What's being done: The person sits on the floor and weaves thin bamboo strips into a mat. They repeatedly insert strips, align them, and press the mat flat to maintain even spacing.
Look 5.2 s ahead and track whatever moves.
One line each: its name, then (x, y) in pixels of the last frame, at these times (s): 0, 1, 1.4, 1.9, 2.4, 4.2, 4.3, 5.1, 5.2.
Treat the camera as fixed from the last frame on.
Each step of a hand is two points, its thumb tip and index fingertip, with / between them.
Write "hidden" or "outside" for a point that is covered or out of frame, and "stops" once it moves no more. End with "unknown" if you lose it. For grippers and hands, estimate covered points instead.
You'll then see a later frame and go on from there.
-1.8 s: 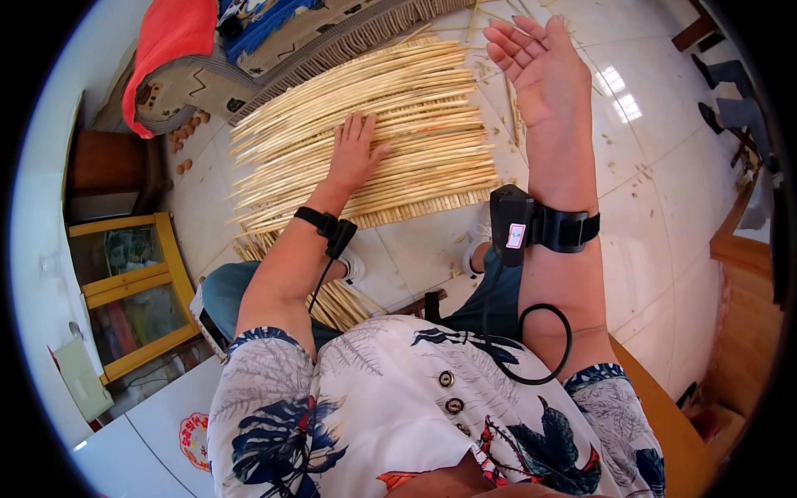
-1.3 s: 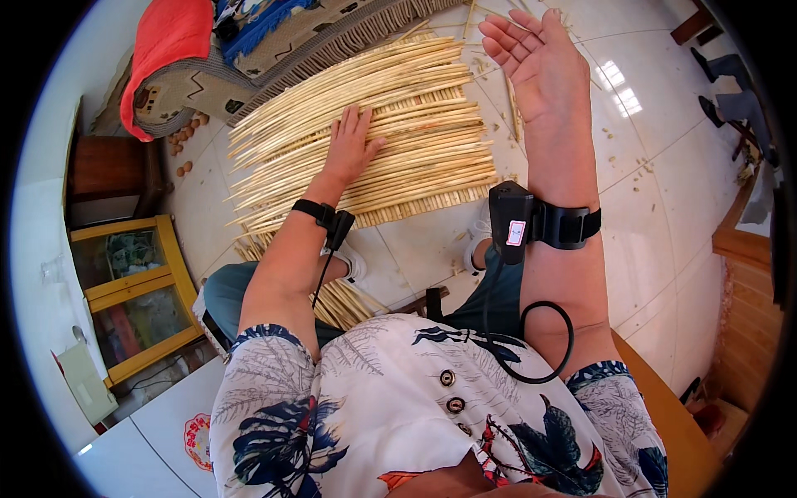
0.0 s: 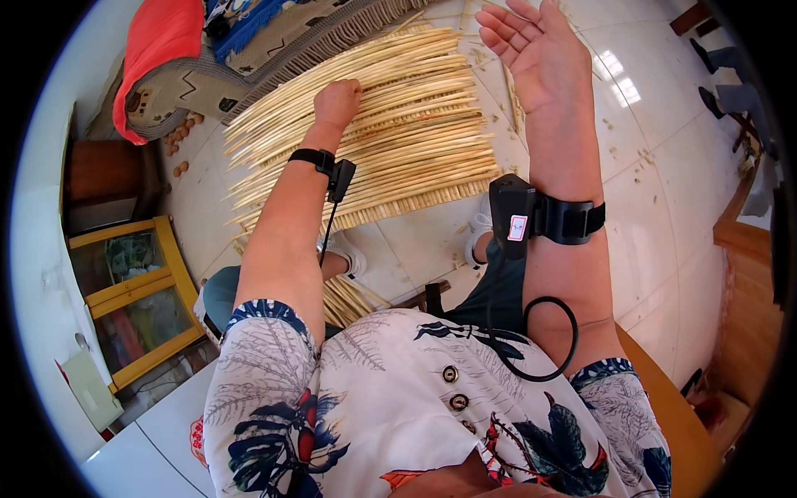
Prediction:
long bamboo strip: (342, 90) (328, 73) (288, 116) (266, 148) (277, 148) (237, 209) (245, 210) (266, 196) (254, 194)
short bamboo strip piece: hidden hidden hidden hidden hidden (302, 118) (301, 109) (423, 12) hidden
left hand: (359, 93)/(357, 92) (361, 60)/(357, 55) (323, 93)/(317, 89) (294, 120)/(288, 119) (296, 124)/(299, 127) (355, 211)/(357, 200) (365, 221)/(363, 211) (349, 235)/(346, 232) (306, 219)/(305, 214)
right hand: (553, 1)/(511, 7) (427, 16)/(419, 35) (374, 26)/(359, 49) (335, 47)/(325, 70) (338, 39)/(325, 66) (292, 110)/(317, 133) (294, 108)/(321, 131) (398, 13)/(377, 25) (408, 14)/(386, 24)

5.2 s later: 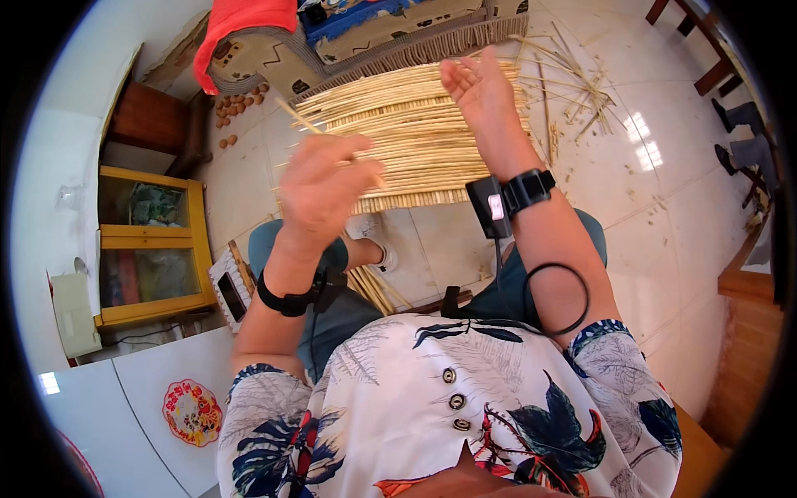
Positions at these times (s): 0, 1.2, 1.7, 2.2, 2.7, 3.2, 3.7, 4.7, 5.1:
long bamboo strip: (334, 146) (305, 153) (316, 131) (325, 127) (384, 148) (369, 149) (312, 180) hidden hidden
left hand: (369, 181)/(372, 173) (294, 139)/(315, 135) (315, 136)/(329, 129) (351, 133)/(341, 126) (381, 158)/(389, 148) (369, 174)/(375, 174) (304, 218)/(313, 219) (395, 175)/(389, 150) (409, 149)/(398, 121)
right hand: (480, 51)/(460, 55) (352, 185)/(356, 180) (368, 161)/(374, 158) (378, 162)/(383, 179) (395, 187)/(398, 183) (388, 189)/(403, 177) (431, 120)/(444, 121) (456, 83)/(444, 97) (396, 162)/(401, 169)

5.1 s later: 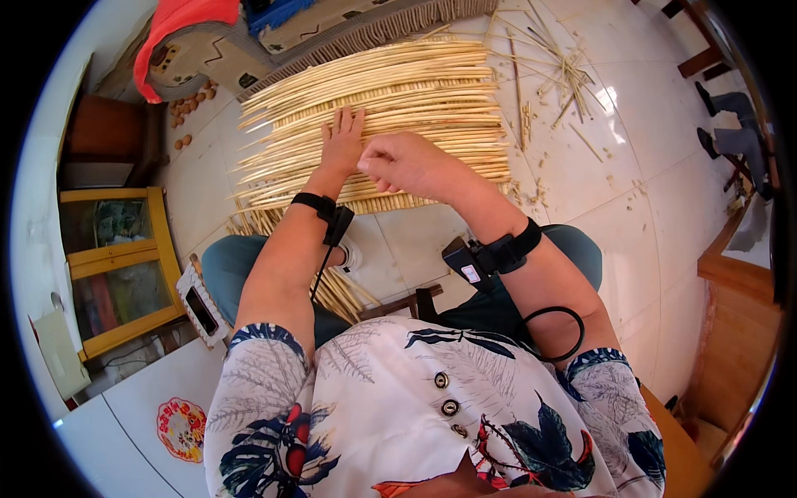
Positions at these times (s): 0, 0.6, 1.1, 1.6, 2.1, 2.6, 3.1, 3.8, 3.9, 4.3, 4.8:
left hand: (372, 140)/(360, 110) (377, 132)/(357, 102) (389, 137)/(368, 103) unknown
right hand: (362, 166)/(368, 172) (360, 178)/(368, 176) (362, 183)/(370, 181) (357, 186)/(368, 181) (358, 186)/(369, 182) (369, 181)/(379, 178) (369, 181)/(380, 179) (360, 184)/(373, 179) stops

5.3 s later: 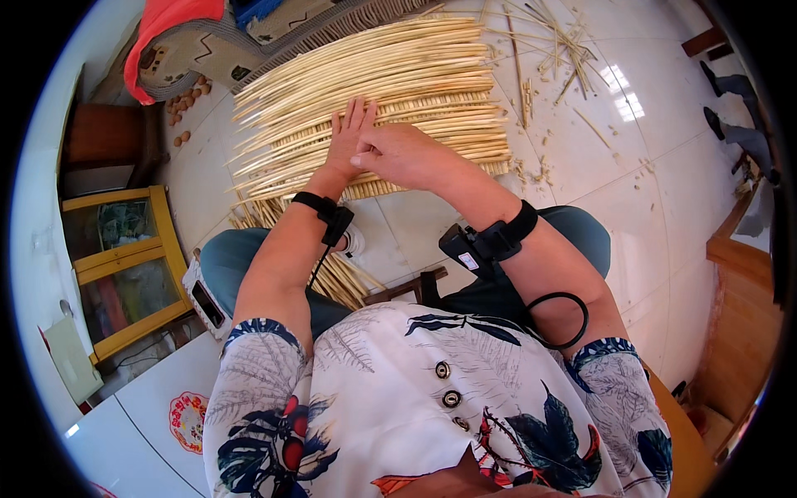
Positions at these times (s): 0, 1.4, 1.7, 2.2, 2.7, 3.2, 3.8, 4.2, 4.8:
left hand: (382, 139)/(374, 104) (382, 169)/(366, 130) (381, 167)/(364, 130) (377, 159)/(366, 122) (374, 156)/(368, 121) (389, 132)/(371, 97) (393, 138)/(374, 105) (387, 148)/(371, 112) unknown
right hand: (356, 163)/(367, 155) (612, 28)/(596, 22) (606, 27)/(591, 22) (603, 25)/(587, 21) (595, 22)/(581, 21) (591, 21)/(575, 21) (594, 22)/(573, 17) (592, 24)/(570, 17) (528, 97)/(530, 101)

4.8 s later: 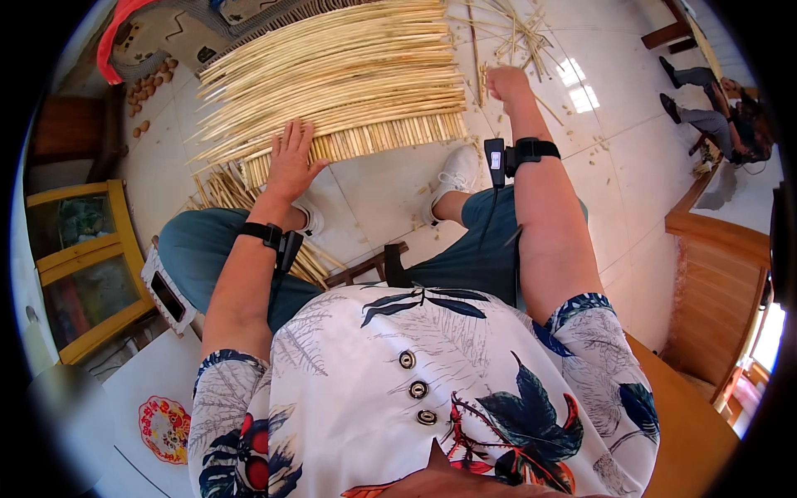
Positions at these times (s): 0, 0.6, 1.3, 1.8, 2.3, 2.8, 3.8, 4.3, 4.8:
right hand: (483, 72)/(484, 76) (462, 83)/(463, 86) (465, 86)/(466, 90) (459, 88)/(460, 89) (469, 88)/(469, 84) (538, 50)/(533, 50) (466, 102)/(464, 105) (469, 106)/(468, 106) (472, 103)/(473, 103)

